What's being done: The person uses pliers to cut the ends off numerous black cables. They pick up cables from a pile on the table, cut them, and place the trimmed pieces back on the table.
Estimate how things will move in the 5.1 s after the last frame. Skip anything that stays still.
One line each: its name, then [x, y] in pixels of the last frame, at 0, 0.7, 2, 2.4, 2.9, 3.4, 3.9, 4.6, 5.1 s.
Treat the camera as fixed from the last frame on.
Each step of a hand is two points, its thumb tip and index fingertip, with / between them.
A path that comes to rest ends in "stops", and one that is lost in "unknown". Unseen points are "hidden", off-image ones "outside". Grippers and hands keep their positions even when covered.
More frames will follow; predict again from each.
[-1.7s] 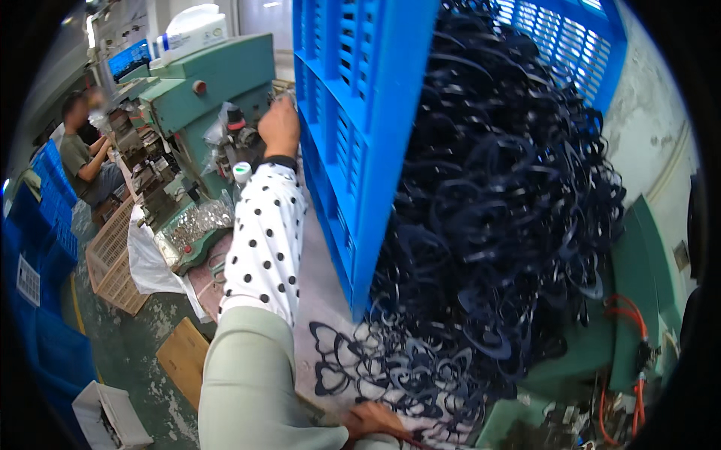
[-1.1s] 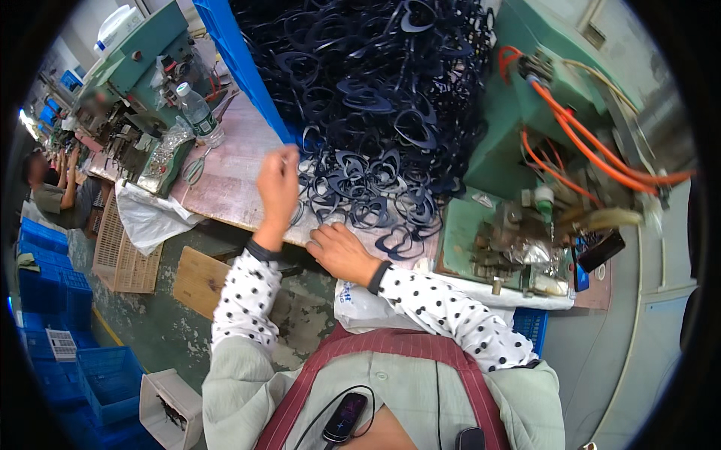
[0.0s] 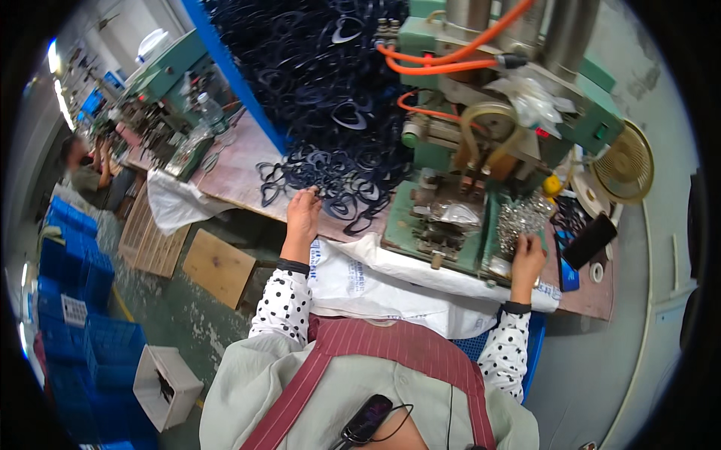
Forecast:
navy heart-shaped glasses frame: hidden hidden [384, 255] [379, 266] [434, 326] [415, 315] [414, 316] [415, 308] [403, 307]
white woven sack with blue print: [394, 295] [394, 295] [394, 295] [394, 295] [394, 295] [394, 295] [392, 306] [406, 309] [398, 310]
left hand: [312, 192]/[312, 192] [347, 135]/[346, 140] [385, 248]/[390, 246] [380, 260]/[386, 264] [373, 419]/[407, 408] [374, 295]/[376, 321] [423, 321]/[425, 314] [422, 315]/[415, 314] [416, 309]/[411, 313]
right hand: [520, 235]/[522, 238] [526, 239]/[530, 235] [507, 241]/[511, 231] [501, 248]/[507, 238] [516, 238]/[525, 234] [511, 233]/[514, 230] [520, 239]/[521, 237] [462, 311]/[463, 309] [420, 326]/[422, 326]

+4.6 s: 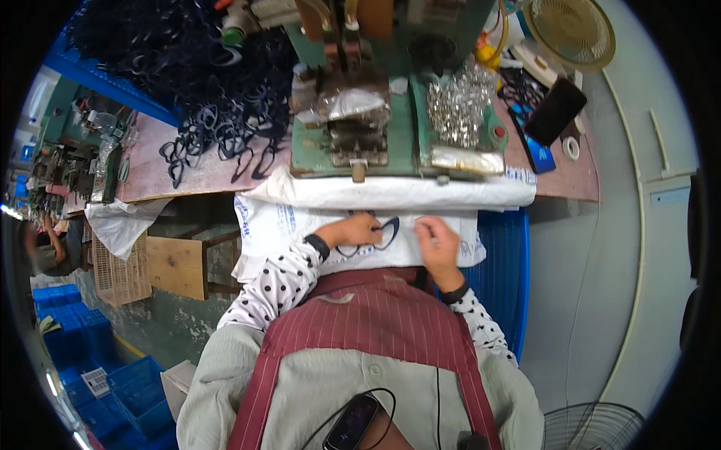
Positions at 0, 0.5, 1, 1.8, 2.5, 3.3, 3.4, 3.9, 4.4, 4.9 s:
navy heart-shaped glasses frame: [370, 234] [358, 237] [328, 248] [286, 146] [253, 65] [252, 61] [253, 59] [337, 152] [372, 175] [373, 174]
white woven sack with blue print: [358, 238] [353, 242] [350, 238] [332, 228] stops
left hand: [380, 240]/[373, 240] [372, 235]/[369, 241] [334, 238]/[335, 247] [277, 143]/[282, 130] [234, 56]/[241, 48] [236, 46]/[242, 39] [236, 46]/[242, 38] [319, 136]/[322, 127] [362, 149]/[378, 148] [364, 148]/[373, 147]
right hand: [420, 225]/[421, 222] [382, 253]/[385, 251] [375, 255]/[377, 253] [461, 121]/[462, 115] [390, 108]/[394, 94] [364, 101]/[390, 67] [363, 101]/[391, 67] [357, 103]/[389, 66] [439, 132]/[450, 116] [453, 123]/[462, 117]

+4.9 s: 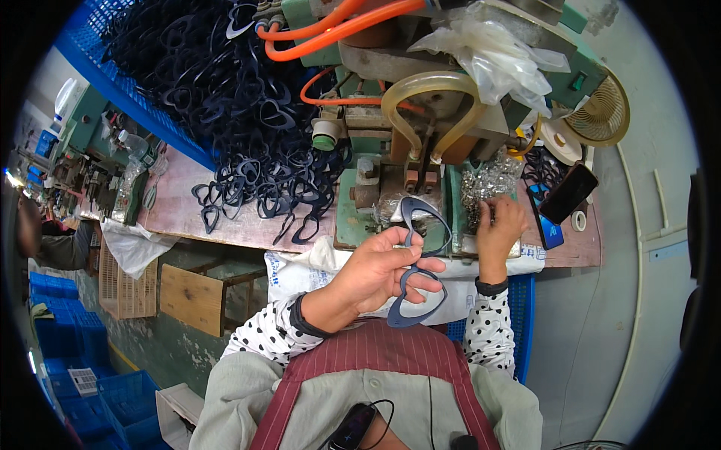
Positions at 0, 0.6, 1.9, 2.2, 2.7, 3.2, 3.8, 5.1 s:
navy heart-shaped glasses frame: [417, 262] [423, 263] [431, 264] [424, 264] [425, 263] [425, 263] [414, 265] [385, 286]
navy heart-shaped glasses frame: hidden hidden hidden hidden hidden hidden [372, 280] [364, 301]
left hand: [415, 244]/[422, 242] [411, 248]/[415, 241] [431, 277]/[432, 240] [425, 278]/[429, 245] [302, 220]/[300, 211] [284, 202]/[288, 196] [379, 262]/[398, 261] [375, 278]/[391, 264]
right hand: [481, 206]/[489, 202] [428, 237]/[430, 212] [488, 212]/[495, 207] [483, 207]/[489, 206] [494, 207]/[496, 205] [492, 208]/[493, 205] [427, 257]/[430, 240] [392, 282]/[387, 279]

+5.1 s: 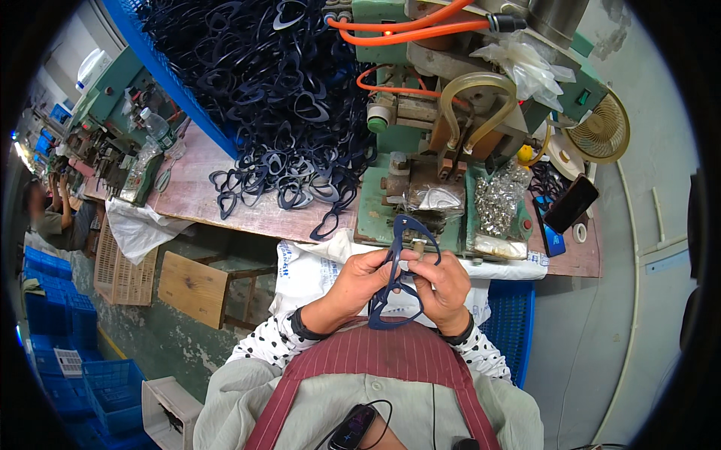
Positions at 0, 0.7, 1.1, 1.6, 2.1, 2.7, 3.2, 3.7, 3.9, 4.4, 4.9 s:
navy heart-shaped glasses frame: [406, 273] [399, 267] [395, 269] [390, 268] [386, 266] [380, 268] [328, 246] [147, 278] [132, 278] [133, 274] [143, 275]
navy heart-shaped glasses frame: [385, 287] [378, 271] [373, 275] [368, 275] [366, 275] [359, 280] [317, 304] [173, 295] [159, 295] [155, 295] [165, 293]
left hand: [398, 264]/[413, 253] [385, 246]/[408, 246] [380, 256]/[400, 249] [377, 260]/[393, 248] [374, 257]/[390, 245] [364, 251]/[385, 245] [320, 292]/[337, 288] [162, 283]/[167, 284] [149, 283]/[152, 283] [145, 284]/[148, 284] [155, 286]/[157, 283]
right hand: [413, 270]/[412, 263] [406, 266]/[407, 254] [402, 268]/[400, 257] [394, 265]/[391, 256] [390, 263]/[388, 253] [387, 264]/[383, 252] [338, 237]/[321, 229] [311, 258]/[301, 254] [304, 246]/[296, 242] [287, 212]/[284, 210] [287, 211]/[283, 209]

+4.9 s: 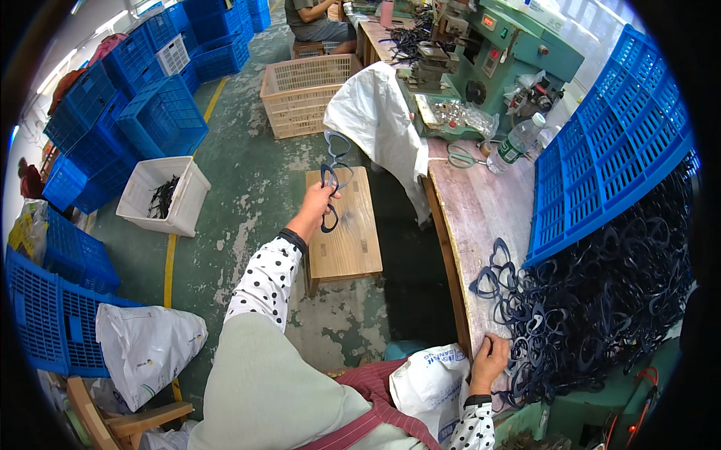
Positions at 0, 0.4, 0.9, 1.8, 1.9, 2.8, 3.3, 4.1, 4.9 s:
navy heart-shaped glasses frame: [337, 161] [341, 165] [362, 220] [369, 257] [369, 258] [372, 283] [325, 267] [317, 152] [354, 320]
navy heart-shaped glasses frame: [329, 200] [325, 204] [313, 239] [319, 258] [319, 259] [324, 283] [299, 299] [316, 202] [335, 327]
left hand: [332, 184]/[336, 185] [329, 188]/[335, 191] [331, 223]/[327, 235] [336, 251]/[329, 263] [337, 252]/[330, 263] [342, 276]/[332, 286] [307, 279]/[311, 286] [320, 186]/[324, 192] [349, 318]/[347, 327]
right hand: [488, 340]/[489, 336] [488, 340]/[489, 335] [469, 280]/[467, 254] [420, 259]/[412, 240] [420, 260]/[412, 241] [415, 281]/[412, 267] [447, 300]/[446, 291] [473, 299]/[472, 296] [473, 298]/[474, 296]

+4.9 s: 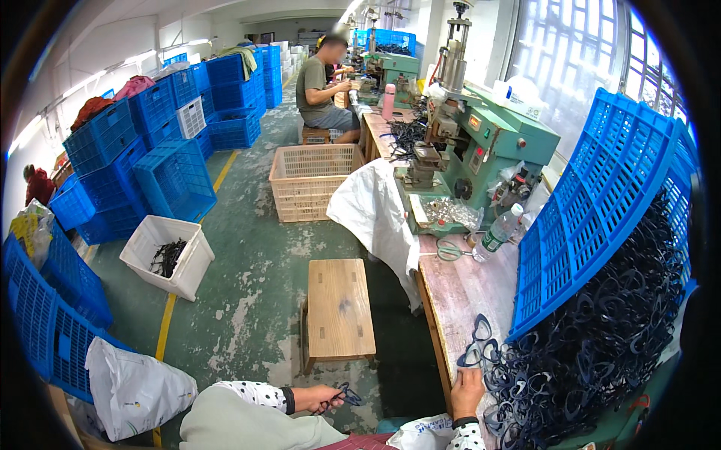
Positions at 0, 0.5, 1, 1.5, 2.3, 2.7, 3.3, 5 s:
navy heart-shaped glasses frame: [348, 395] [351, 291] [416, 309] hidden hidden hidden hidden hidden
navy heart-shaped glasses frame: [330, 400] [333, 397] [336, 394] [339, 391] [351, 423] stops
left hand: [344, 393]/[342, 401] [351, 278]/[353, 289] [416, 310]/[407, 319] [350, 384]/[352, 389] [358, 424]/[357, 428] stops

